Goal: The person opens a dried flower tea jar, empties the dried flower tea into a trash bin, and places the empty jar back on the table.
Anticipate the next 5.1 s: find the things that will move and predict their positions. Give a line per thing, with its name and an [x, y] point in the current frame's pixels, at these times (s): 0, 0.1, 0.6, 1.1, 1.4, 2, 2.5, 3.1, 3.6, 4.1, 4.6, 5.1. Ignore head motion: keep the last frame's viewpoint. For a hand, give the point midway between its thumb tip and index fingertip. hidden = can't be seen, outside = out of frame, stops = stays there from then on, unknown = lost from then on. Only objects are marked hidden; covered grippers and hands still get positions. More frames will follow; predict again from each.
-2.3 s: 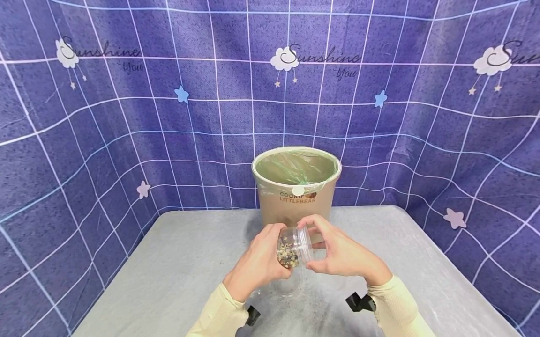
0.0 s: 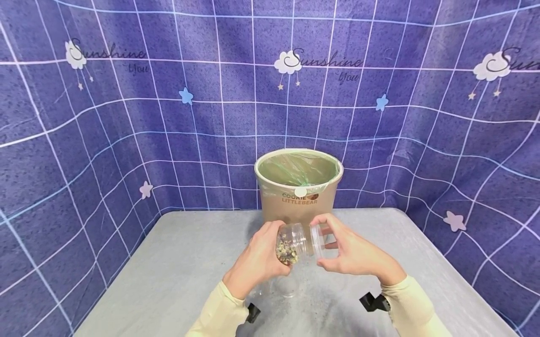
clear plastic jar lid: [317, 242] [318, 242] [322, 244] [328, 245] [332, 248] [343, 258] [349, 266] [356, 276] [356, 282] stops
right hand: [310, 244] [311, 245] [316, 246] [322, 248] [326, 250] [335, 258] [342, 266] [347, 276] [349, 283] [346, 285] stops

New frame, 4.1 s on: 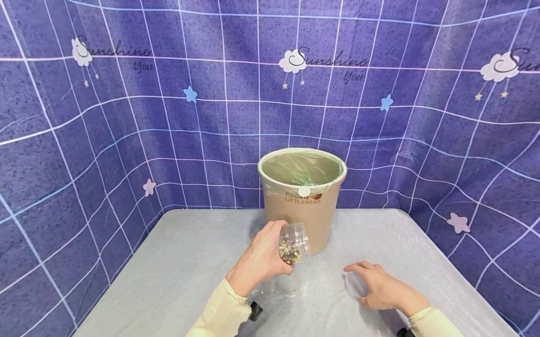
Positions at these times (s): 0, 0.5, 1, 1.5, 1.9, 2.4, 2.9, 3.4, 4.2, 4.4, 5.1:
right hand: [349, 286] [347, 287] [347, 287] [347, 288] [347, 287] [344, 265] [346, 239] [345, 205] [326, 183] stops

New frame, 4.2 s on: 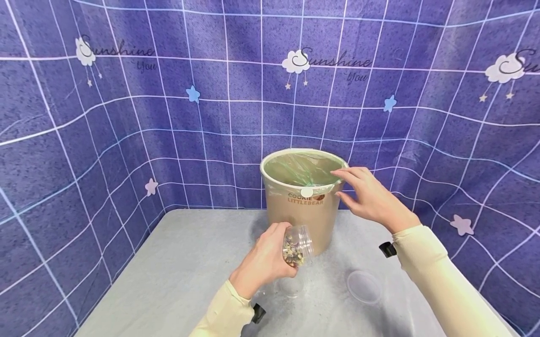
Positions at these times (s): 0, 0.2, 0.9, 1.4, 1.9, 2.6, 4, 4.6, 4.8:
clear plastic tea jar: [297, 246] [297, 246] [298, 246] [300, 246] [299, 245] [293, 227] [288, 177] [286, 160] [287, 155]
left hand: [287, 249] [287, 250] [288, 250] [290, 249] [290, 248] [283, 231] [278, 181] [276, 165] [276, 159]

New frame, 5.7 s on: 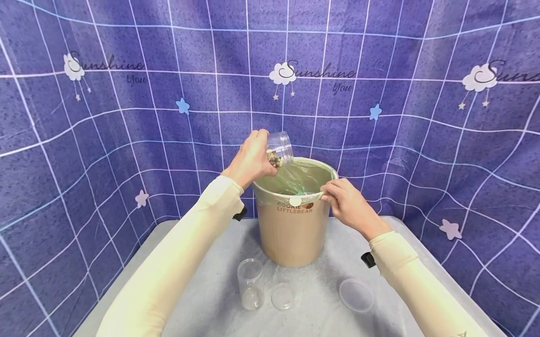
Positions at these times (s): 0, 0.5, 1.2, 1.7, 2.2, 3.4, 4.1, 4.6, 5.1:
clear plastic tea jar: [278, 150] [278, 148] [280, 148] [283, 148] [284, 148] [285, 152] stops
left hand: [266, 155] [266, 152] [266, 153] [268, 151] [269, 147] [275, 148] [283, 150] [281, 151] [274, 149]

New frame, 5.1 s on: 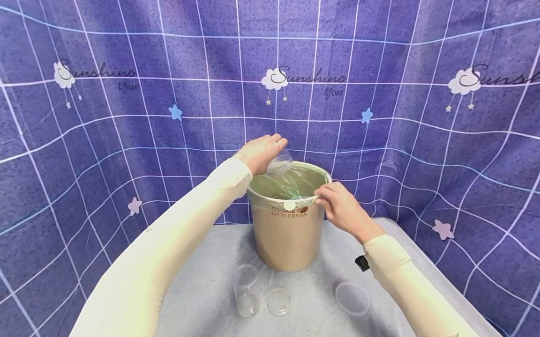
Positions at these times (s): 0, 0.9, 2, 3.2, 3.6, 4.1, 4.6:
clear plastic tea jar: [278, 160] [276, 155] [269, 154] [261, 153] [261, 154] [261, 156] [263, 158]
left hand: [267, 154] [263, 152] [254, 150] [247, 160] [248, 157] [250, 162] [253, 164]

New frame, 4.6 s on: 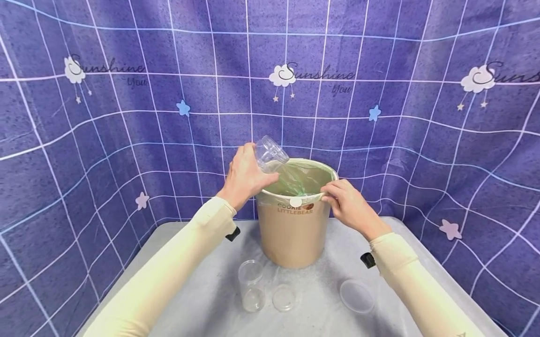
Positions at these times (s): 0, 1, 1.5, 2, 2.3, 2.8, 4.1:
clear plastic tea jar: [270, 155] [280, 181] [283, 201] [296, 225] [304, 235] [313, 253] [326, 275]
left hand: [260, 161] [275, 184] [279, 205] [293, 228] [302, 240] [311, 258] [319, 276]

